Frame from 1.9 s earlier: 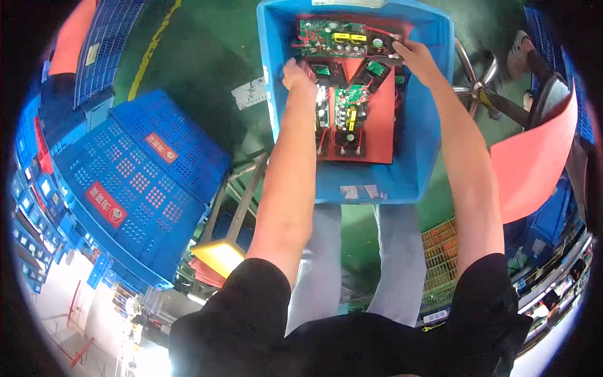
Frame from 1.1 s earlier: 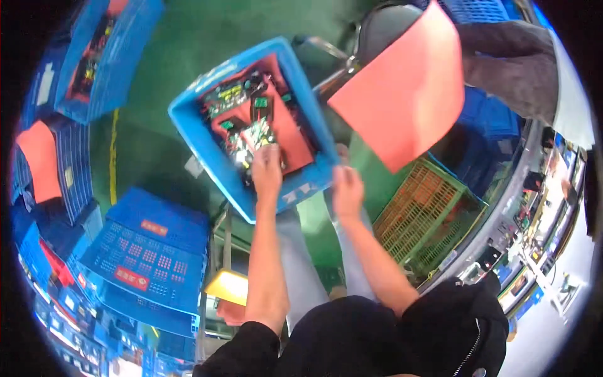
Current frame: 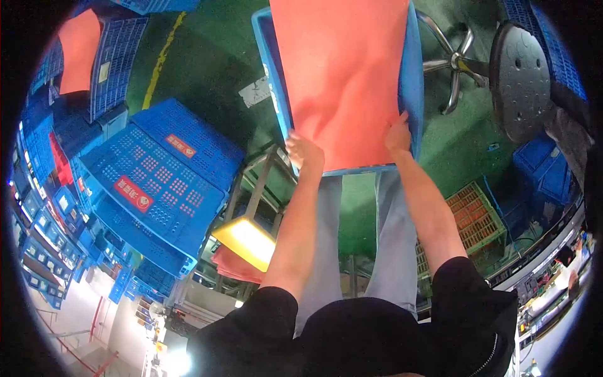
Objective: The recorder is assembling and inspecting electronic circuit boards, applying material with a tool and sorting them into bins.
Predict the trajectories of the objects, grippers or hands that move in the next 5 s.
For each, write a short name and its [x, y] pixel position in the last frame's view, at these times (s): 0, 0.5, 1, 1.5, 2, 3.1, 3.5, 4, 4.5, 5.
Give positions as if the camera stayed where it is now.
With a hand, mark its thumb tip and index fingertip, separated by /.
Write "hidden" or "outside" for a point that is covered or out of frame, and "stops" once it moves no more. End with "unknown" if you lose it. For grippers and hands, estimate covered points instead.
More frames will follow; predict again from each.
pink foam sheet: [341, 75] [341, 88] [450, 275] stops
green circuit board with fan: hidden hidden [501, 292] [501, 292] [501, 292] [487, 296] [482, 295] [473, 317] [415, 340] [395, 327]
left hand: [315, 142]/[294, 132] [327, 83]/[307, 60] [399, 153]/[400, 151] [395, 163]/[392, 161] [494, 297]/[487, 292] [480, 318]/[480, 310] [478, 318]/[482, 308] [474, 328]/[476, 321] [435, 351]/[434, 347] [405, 351]/[407, 346]
right hand: [388, 122]/[401, 114] [349, 77]/[362, 55] [419, 176]/[412, 163] [443, 339]/[440, 328] [406, 350]/[407, 345] [480, 312]/[483, 304] [468, 316]/[468, 311] [453, 341]/[458, 335] [392, 359]/[397, 353] [371, 346]/[371, 347]

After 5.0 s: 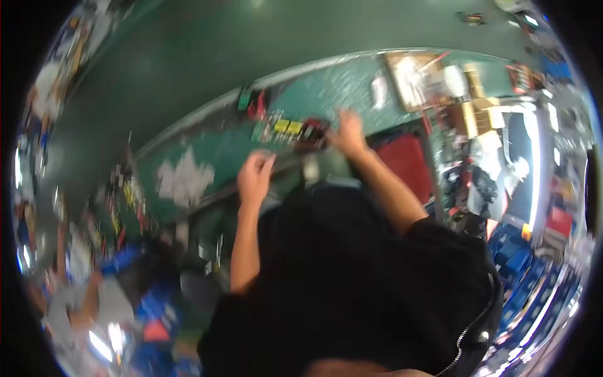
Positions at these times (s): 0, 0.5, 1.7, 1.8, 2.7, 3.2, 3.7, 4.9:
white glue tube: [379, 90] [379, 90] [379, 90] [379, 90] [379, 90] [379, 90] [379, 90] [320, 105]
left hand: [273, 159]/[271, 160] [274, 162]/[278, 158] [275, 155]/[272, 153] [273, 154]/[269, 151] [265, 152]/[258, 145] [260, 153]/[257, 147] [243, 153]/[242, 150] [306, 141]/[298, 132]
right hand: [327, 132]/[330, 115] [286, 160]/[284, 156] [289, 141]/[292, 138] [288, 138]/[290, 136] [283, 134]/[282, 125] [292, 134]/[297, 116] [376, 99]/[389, 102] [334, 98]/[323, 99]

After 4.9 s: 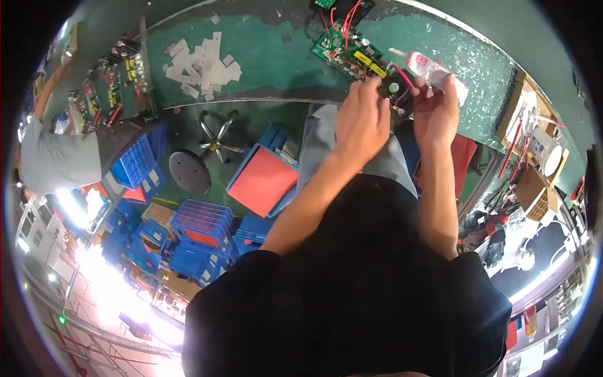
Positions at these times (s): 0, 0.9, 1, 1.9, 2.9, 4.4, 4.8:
white glue tube: [432, 73] [395, 69] [396, 67] [382, 76] [385, 76] [484, 103] [484, 103]
left hand: [385, 100]/[382, 82] [354, 111]/[360, 91] [354, 110]/[360, 91] [359, 108]/[362, 93] [356, 112]/[362, 92] [339, 57]/[346, 41] [358, 75]/[382, 50]
right hand: [453, 77]/[437, 63] [381, 57]/[385, 54] [378, 61]/[384, 59] [368, 64]/[369, 58] [371, 63]/[374, 56] [463, 113]/[464, 108] [460, 146]/[457, 150]

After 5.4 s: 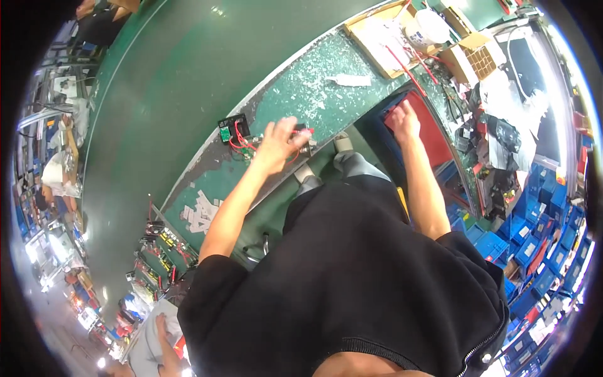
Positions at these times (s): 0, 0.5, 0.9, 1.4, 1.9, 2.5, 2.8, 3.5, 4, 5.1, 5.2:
green circuit board with fan: [270, 146] [268, 132] [259, 129] [268, 125] [266, 122] [267, 122] [267, 123] [266, 122] hidden [267, 123] [267, 123]
long red applicator brush: [405, 70] [415, 57] [424, 69] [413, 95] [308, 91] [298, 86] [297, 84] [299, 85] [303, 88] [315, 92] [314, 94]
left hand: [292, 149]/[304, 126] [281, 111]/[262, 100] [241, 109]/[225, 117] [256, 109]/[233, 101] [253, 117]/[230, 100] stops
right hand: [411, 102]/[408, 108] [417, 62]/[420, 59] [421, 63]/[423, 64] [429, 93]/[427, 91] [322, 89]/[323, 90] [316, 82]/[316, 83] [316, 80]/[316, 81] [320, 80]/[319, 82] [321, 83]/[320, 85] [334, 88]/[333, 90] [334, 89]/[333, 91]

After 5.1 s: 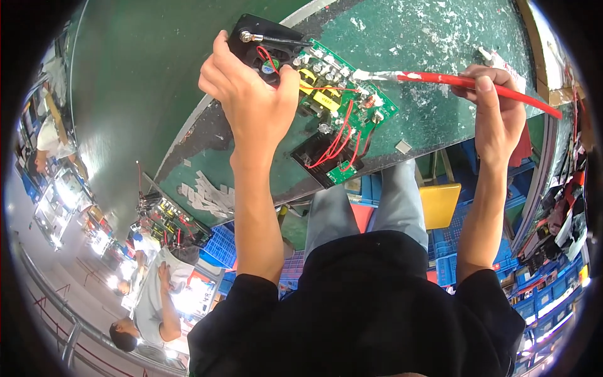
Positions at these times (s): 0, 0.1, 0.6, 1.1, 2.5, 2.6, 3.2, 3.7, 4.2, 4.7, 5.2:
green circuit board with fan: [318, 90] [318, 91] [315, 92] [312, 94] [346, 95] [333, 136] [331, 273] [372, 199] [359, 224] [359, 224] hidden
long red applicator brush: [462, 82] [458, 84] [462, 83] [564, 138] hidden hidden hidden hidden hidden hidden hidden
right hand: [482, 77]/[474, 73] [483, 80]/[473, 75] [483, 78]/[473, 73] [573, 151]/[569, 146] [266, 41]/[241, 24] [258, 75]/[234, 56] [318, 266]/[312, 256] [372, 186]/[372, 182] [307, 248]/[311, 241] unknown

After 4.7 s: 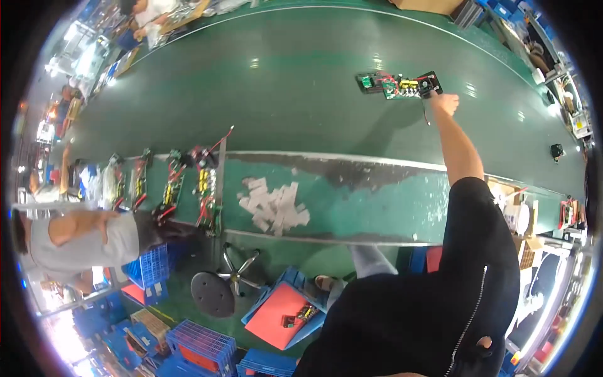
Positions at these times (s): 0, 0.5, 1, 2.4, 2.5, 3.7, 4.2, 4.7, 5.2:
green circuit board with fan: [404, 87] [392, 105] [401, 187] [398, 209] [398, 210] [404, 212] [407, 212] [417, 211] [417, 211]
left hand: [267, 333]/[271, 332] [312, 244]/[313, 247] [398, 235]/[397, 233] [400, 214]/[414, 192] [400, 215]/[414, 192] [401, 219]/[413, 194] [401, 218]/[413, 193] [407, 250]/[400, 237] [406, 254]/[403, 253]
right hand: [440, 86]/[454, 96] [435, 115]/[435, 118] [442, 224]/[438, 224] [407, 222]/[423, 198] [408, 222]/[423, 198] [411, 227]/[421, 200] [412, 226]/[422, 199] [431, 226]/[439, 211] [414, 254]/[410, 242]

